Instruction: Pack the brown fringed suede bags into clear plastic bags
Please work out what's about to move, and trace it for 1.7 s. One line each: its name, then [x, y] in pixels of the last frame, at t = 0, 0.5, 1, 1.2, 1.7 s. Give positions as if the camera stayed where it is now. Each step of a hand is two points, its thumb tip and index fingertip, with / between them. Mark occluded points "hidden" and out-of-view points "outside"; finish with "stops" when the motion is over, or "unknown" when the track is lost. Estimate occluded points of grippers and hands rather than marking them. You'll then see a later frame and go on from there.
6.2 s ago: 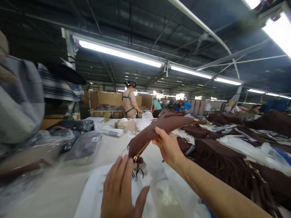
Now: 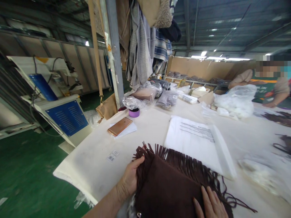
brown fringed suede bag: [175, 188] [187, 194] [186, 196] [186, 189] [189, 172]
left hand: [148, 159]/[154, 158] [191, 214]/[185, 179] [155, 150]/[150, 152] [163, 155]/[161, 163] [175, 152]/[177, 161]

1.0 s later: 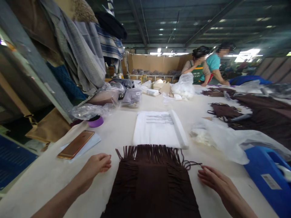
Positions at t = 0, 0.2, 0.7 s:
brown fringed suede bag: [152, 185] [153, 177] [155, 161]
left hand: [117, 156]/[115, 160] [126, 157]/[129, 165] [140, 148]/[144, 155]
right hand: [202, 167]/[198, 167] [189, 163]/[190, 171] [174, 151]/[166, 157]

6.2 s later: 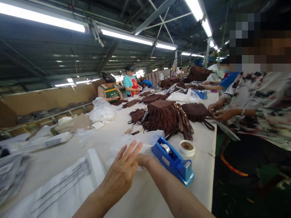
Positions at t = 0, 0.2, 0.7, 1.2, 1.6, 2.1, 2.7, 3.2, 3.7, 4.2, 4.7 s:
small clear printed plastic bag: hidden hidden hidden [140, 149] [142, 165] outside outside hidden hidden outside hidden
left hand: [133, 164]/[135, 168] [129, 163]/[127, 150] [131, 158]/[123, 139] [126, 160]/[122, 143] [132, 181]/[135, 159] outside unknown
right hand: [124, 160]/[125, 156] [133, 155]/[134, 151] [137, 143]/[140, 144] [144, 139]/[144, 146] [148, 152]/[152, 164] [120, 204]/[138, 205] outside outside outside outside outside

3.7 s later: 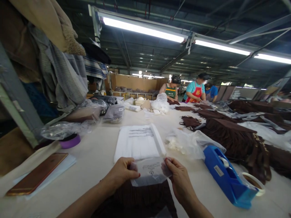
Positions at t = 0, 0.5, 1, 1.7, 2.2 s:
small clear printed plastic bag: [150, 171] [145, 170] [133, 198] [138, 198] [132, 199]
left hand: [140, 175]/[135, 173] [135, 161]/[130, 168] [115, 192]/[117, 196] [123, 212]/[135, 200] [121, 212]/[135, 202]
right hand: [165, 159]/[165, 161] [159, 160]/[158, 161] [151, 179]/[147, 177] [156, 185]/[148, 178] [145, 204]/[137, 191]

